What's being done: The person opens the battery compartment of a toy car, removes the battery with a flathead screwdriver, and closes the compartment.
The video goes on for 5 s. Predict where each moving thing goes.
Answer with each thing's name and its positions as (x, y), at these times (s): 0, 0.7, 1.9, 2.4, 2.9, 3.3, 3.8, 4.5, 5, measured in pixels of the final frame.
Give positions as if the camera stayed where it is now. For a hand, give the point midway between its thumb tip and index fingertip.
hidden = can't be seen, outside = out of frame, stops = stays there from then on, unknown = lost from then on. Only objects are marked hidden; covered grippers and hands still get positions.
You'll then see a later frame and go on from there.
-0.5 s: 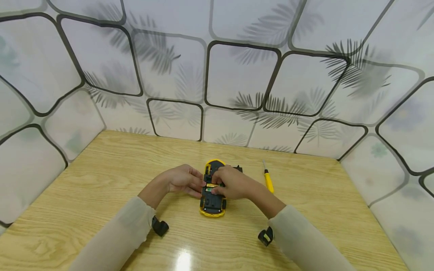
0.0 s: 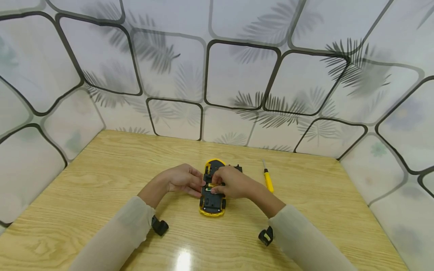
gold and green battery: (212, 184) (213, 182) (238, 184) (235, 188) stops
right hand: (212, 189) (212, 186) (236, 187) (233, 190) (232, 191) (234, 187) (225, 182) (211, 189) (209, 192)

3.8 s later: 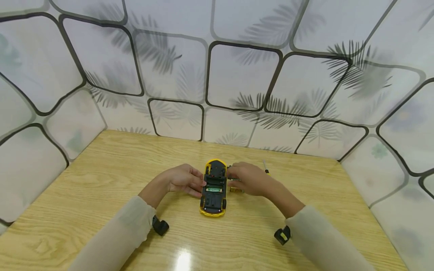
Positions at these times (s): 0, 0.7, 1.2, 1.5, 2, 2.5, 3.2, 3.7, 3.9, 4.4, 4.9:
green battery: (214, 190) (214, 190) (212, 190) (212, 190) (213, 189) (213, 189) (217, 185) (226, 183) (231, 184) (242, 191) (239, 198)
right hand: (226, 182) (213, 190) (210, 193) (210, 194) (210, 193) (211, 192) (215, 187) (224, 185) (228, 185) (237, 193) (237, 199)

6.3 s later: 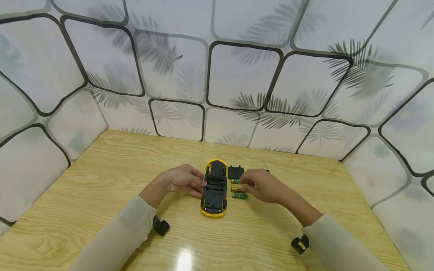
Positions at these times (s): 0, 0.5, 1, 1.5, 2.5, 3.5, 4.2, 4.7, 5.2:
black battery cover: (235, 172) (235, 172) (236, 173) (236, 173) (238, 170) (241, 161) (227, 167) (220, 173) (220, 178)
right hand: (240, 187) (240, 172) (239, 166) (238, 167) (241, 164) (245, 154) (232, 160) (225, 165) (223, 170)

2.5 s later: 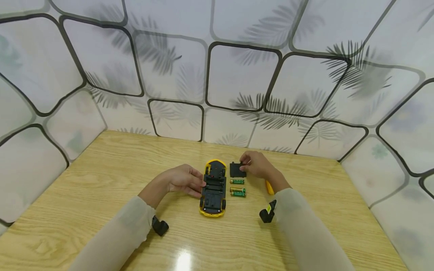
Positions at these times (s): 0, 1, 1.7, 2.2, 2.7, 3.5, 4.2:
black battery cover: (237, 170) (240, 161) (226, 167) (218, 173) (218, 178) (215, 181) (215, 182)
right hand: (240, 164) (245, 155) (231, 160) (224, 165) (222, 170) (220, 175) (219, 175)

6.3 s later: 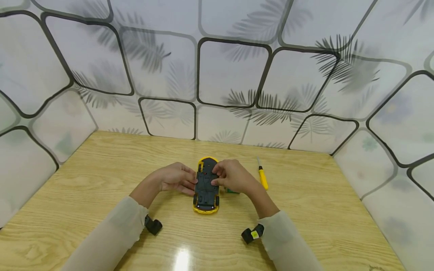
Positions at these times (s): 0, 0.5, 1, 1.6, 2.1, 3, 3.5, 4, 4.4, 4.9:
left hand: (199, 180) (198, 179) (199, 180) (199, 180) (199, 181) (198, 180) (198, 180) (196, 175) (195, 172) (201, 169)

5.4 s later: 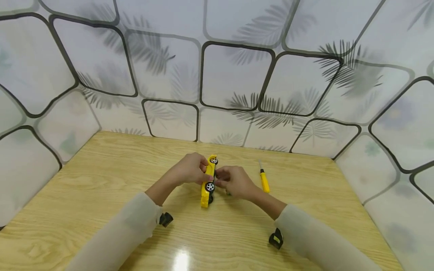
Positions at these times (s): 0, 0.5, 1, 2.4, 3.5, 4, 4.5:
left hand: (211, 172) (211, 172) (211, 172) (199, 171) (206, 174) stops

